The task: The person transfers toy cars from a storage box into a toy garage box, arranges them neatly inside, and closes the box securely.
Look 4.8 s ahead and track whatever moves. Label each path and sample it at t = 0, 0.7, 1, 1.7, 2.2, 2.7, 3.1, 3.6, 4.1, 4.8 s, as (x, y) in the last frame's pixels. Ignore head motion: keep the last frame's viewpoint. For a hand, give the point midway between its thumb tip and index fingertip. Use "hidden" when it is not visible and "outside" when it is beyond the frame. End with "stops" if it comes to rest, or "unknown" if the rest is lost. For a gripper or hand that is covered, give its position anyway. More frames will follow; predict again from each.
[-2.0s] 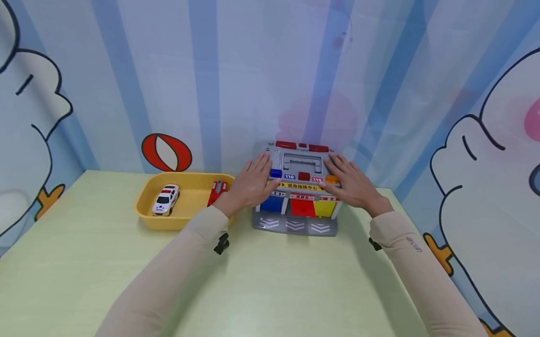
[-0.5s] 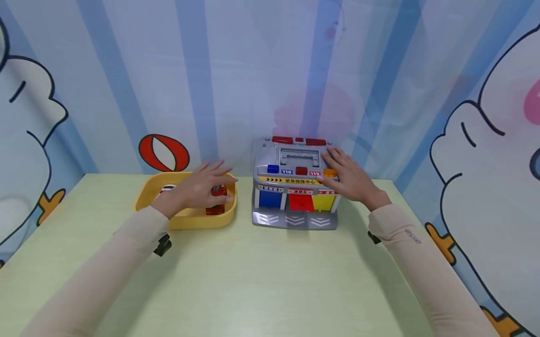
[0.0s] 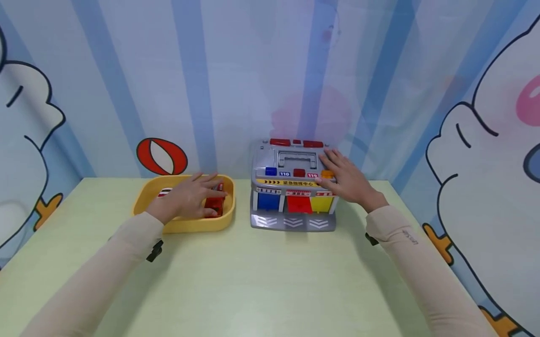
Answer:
red toy fire truck: (215, 201) (215, 201) (215, 203) (213, 205) (213, 206) (214, 206) (213, 207) (209, 207) (205, 202) (204, 190)
left hand: (226, 201) (228, 204) (226, 206) (226, 207) (223, 207) (224, 210) (223, 210) (220, 211) (216, 205) (215, 193)

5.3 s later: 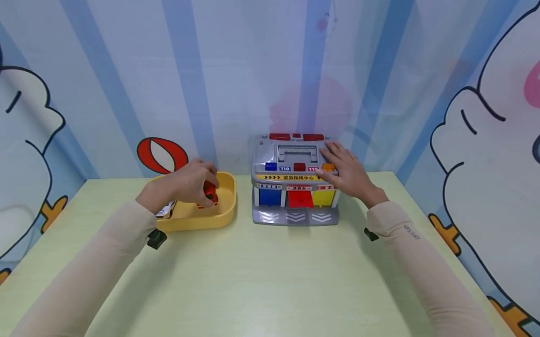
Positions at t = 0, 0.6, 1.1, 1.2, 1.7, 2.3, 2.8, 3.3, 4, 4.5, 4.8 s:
red toy fire truck: (210, 194) (224, 207) (243, 224) (246, 226) (260, 237) (277, 241) (293, 241) (300, 236) (305, 229) (305, 226) hidden
left hand: (221, 195) (234, 209) (250, 226) (253, 227) (264, 236) (281, 240) (296, 239) (305, 236) (306, 230) stops

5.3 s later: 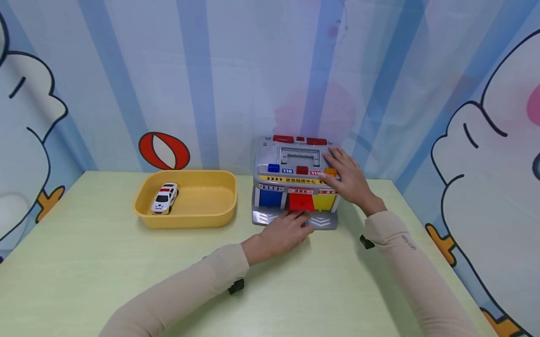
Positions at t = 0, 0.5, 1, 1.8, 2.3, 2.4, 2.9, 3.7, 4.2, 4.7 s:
left hand: (305, 229) (302, 228) (298, 230) (295, 238) (294, 243) (294, 240) (293, 232) (295, 228) (295, 224) (298, 231)

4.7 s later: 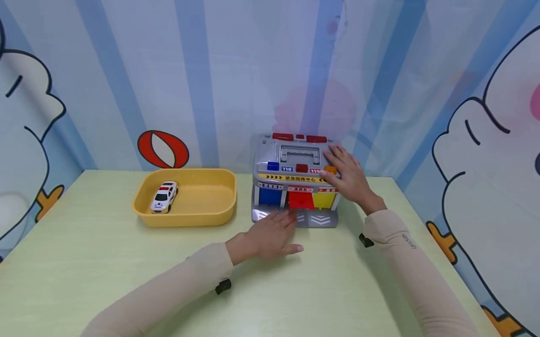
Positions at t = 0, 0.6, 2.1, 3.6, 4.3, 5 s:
left hand: (298, 229) (309, 229) (301, 226) unknown

